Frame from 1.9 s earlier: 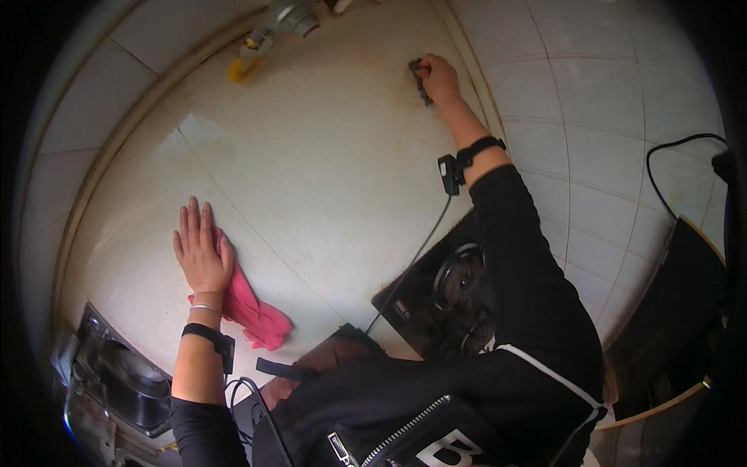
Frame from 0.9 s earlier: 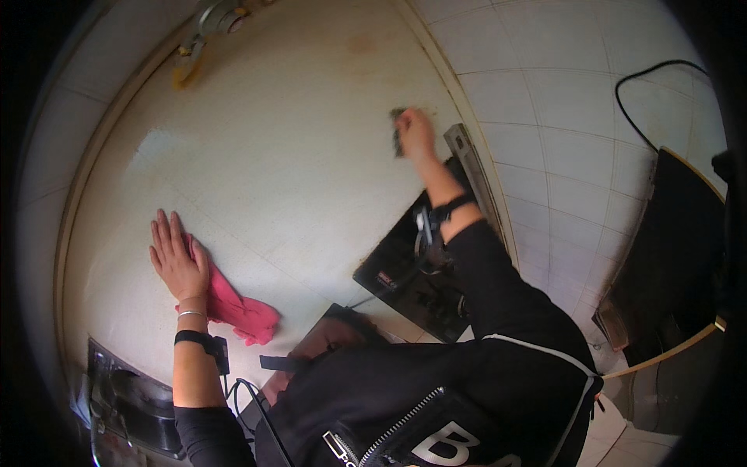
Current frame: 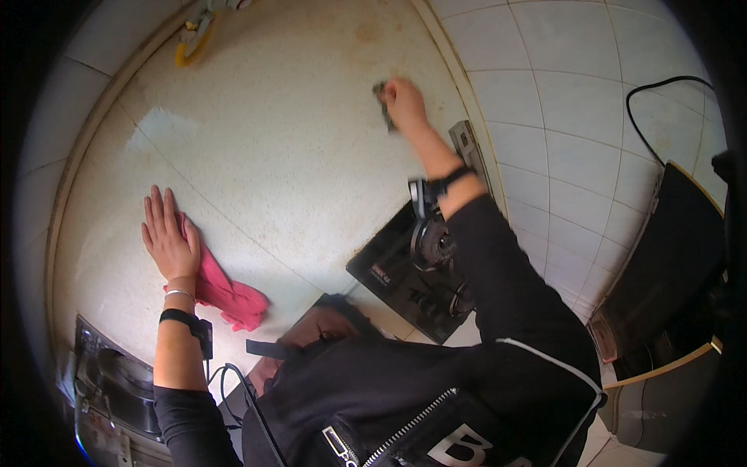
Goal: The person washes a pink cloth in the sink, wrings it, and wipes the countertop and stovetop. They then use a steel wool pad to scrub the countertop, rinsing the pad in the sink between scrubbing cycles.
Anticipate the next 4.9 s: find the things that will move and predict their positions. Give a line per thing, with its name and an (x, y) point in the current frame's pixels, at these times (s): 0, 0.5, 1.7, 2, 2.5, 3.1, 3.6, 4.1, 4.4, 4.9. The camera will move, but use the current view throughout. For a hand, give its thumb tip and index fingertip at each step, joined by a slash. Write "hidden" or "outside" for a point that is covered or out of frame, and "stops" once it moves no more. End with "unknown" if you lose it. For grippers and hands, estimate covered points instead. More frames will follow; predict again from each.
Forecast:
steel wool pad: (384, 105) (385, 98) (394, 33) (375, 49) (389, 26) outside (454, 72) (427, 25) (491, 38) (459, 58)
right hand: (383, 94)/(387, 92) (384, 93)/(388, 90) (394, 31)/(395, 31) (373, 41)/(376, 40) (390, 17)/(393, 17) outside (455, 66)/(459, 60) (431, 30)/(430, 24) (484, 49)/(483, 46) (474, 54)/(475, 52)

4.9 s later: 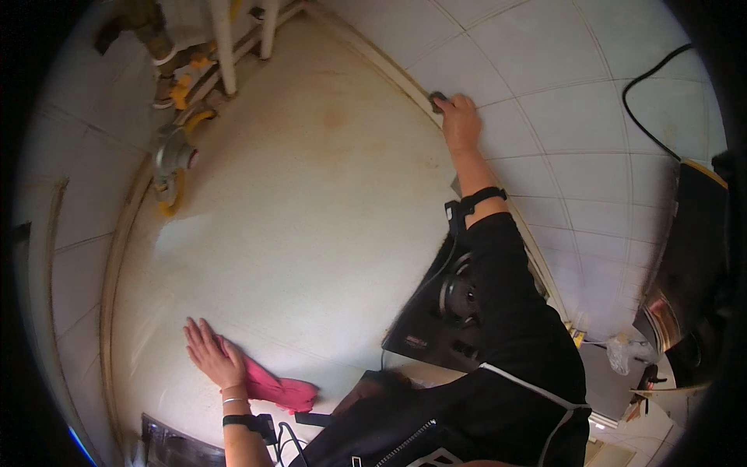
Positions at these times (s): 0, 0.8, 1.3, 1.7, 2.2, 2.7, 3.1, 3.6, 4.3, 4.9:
steel wool pad: (438, 103) (255, 102) (276, 135) (245, 221) (235, 191) (288, 164) (172, 352) (178, 387) (184, 416) (225, 425)
left hand: (221, 342)/(198, 320) (228, 343)/(203, 321) (227, 342)/(203, 318) (228, 340)/(203, 316) (227, 331)/(203, 308) (204, 372)/(178, 364) (194, 392)/(174, 389) (229, 440)/(206, 439) outside outside
right hand: (451, 93)/(452, 90) (276, 101)/(261, 86) (297, 123)/(278, 114) (264, 213)/(246, 200) (248, 209)/(233, 186) (286, 181)/(281, 155) (184, 348)/(164, 348) (192, 387)/(175, 389) (202, 420)/(192, 419) (221, 424)/(220, 425)

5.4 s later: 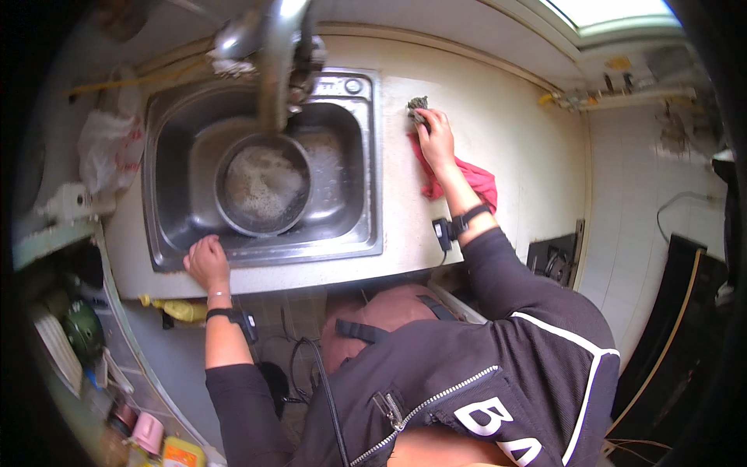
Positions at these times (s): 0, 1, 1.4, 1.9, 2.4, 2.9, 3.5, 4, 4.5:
steel wool pad: (417, 111) (510, 103) (568, 147) (566, 129) (567, 196) (573, 202) (531, 151) (527, 139) (551, 171)
left hand: (211, 241)/(214, 239) (432, 127)/(424, 99) (423, 115)/(424, 89) (421, 115)/(422, 90) (424, 109)/(422, 87) (425, 109)/(421, 88) (426, 110)/(425, 89) (430, 115)/(431, 92) (433, 115)/(433, 92)
right hand: (413, 125)/(413, 109) (505, 117)/(509, 106) (561, 149)/(567, 145) (561, 132)/(563, 127) (560, 198)/(567, 193) (565, 202)/(572, 203) (533, 163)/(536, 156) (523, 153)/(529, 141) (542, 179)/(552, 172)

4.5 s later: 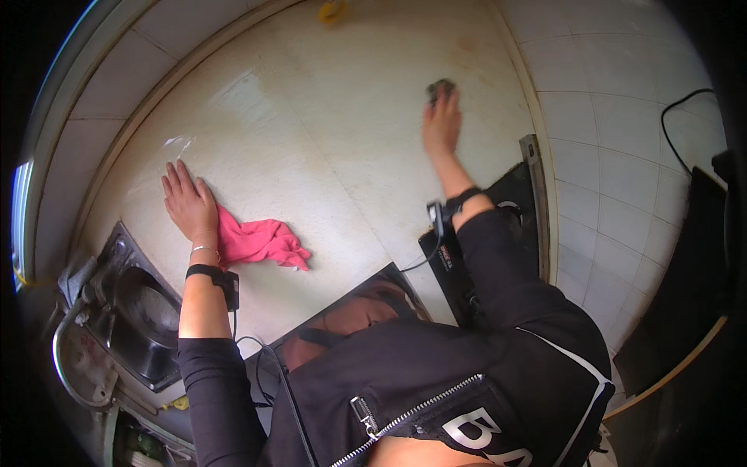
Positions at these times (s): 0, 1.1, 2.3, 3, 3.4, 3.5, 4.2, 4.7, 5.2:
steel wool pad: (440, 92) (359, 121) (298, 66) (284, 53) (287, 52) (312, 82) (291, 151) (264, 201) (152, 329)
right hand: (428, 113)/(443, 93) (363, 137)/(364, 107) (319, 72)/(310, 72) (305, 59)/(297, 59) (303, 56)/(297, 55) (315, 69)/(309, 68) (299, 145)/(293, 144) (254, 197)/(252, 191) (147, 313)/(148, 311)

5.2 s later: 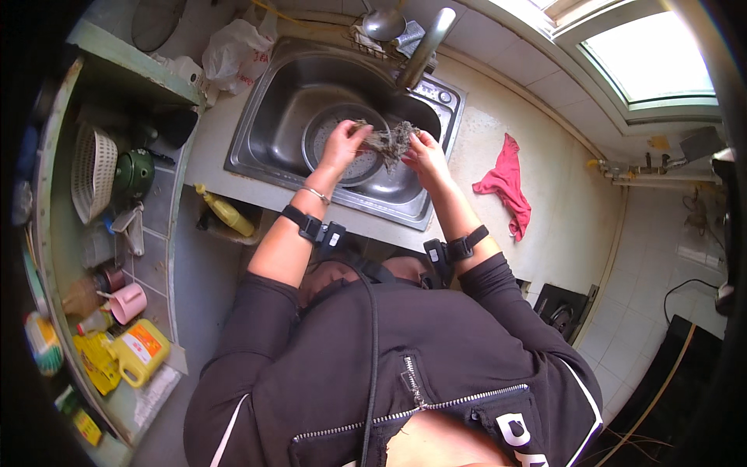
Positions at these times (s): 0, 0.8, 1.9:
steel wool pad: (388, 142) (355, 141) (350, 153)
left hand: (371, 127)/(368, 130) (328, 126)/(343, 129) (339, 140)/(334, 139)
right hand: (409, 134)/(403, 134) (380, 131)/(374, 131) (366, 146)/(371, 143)

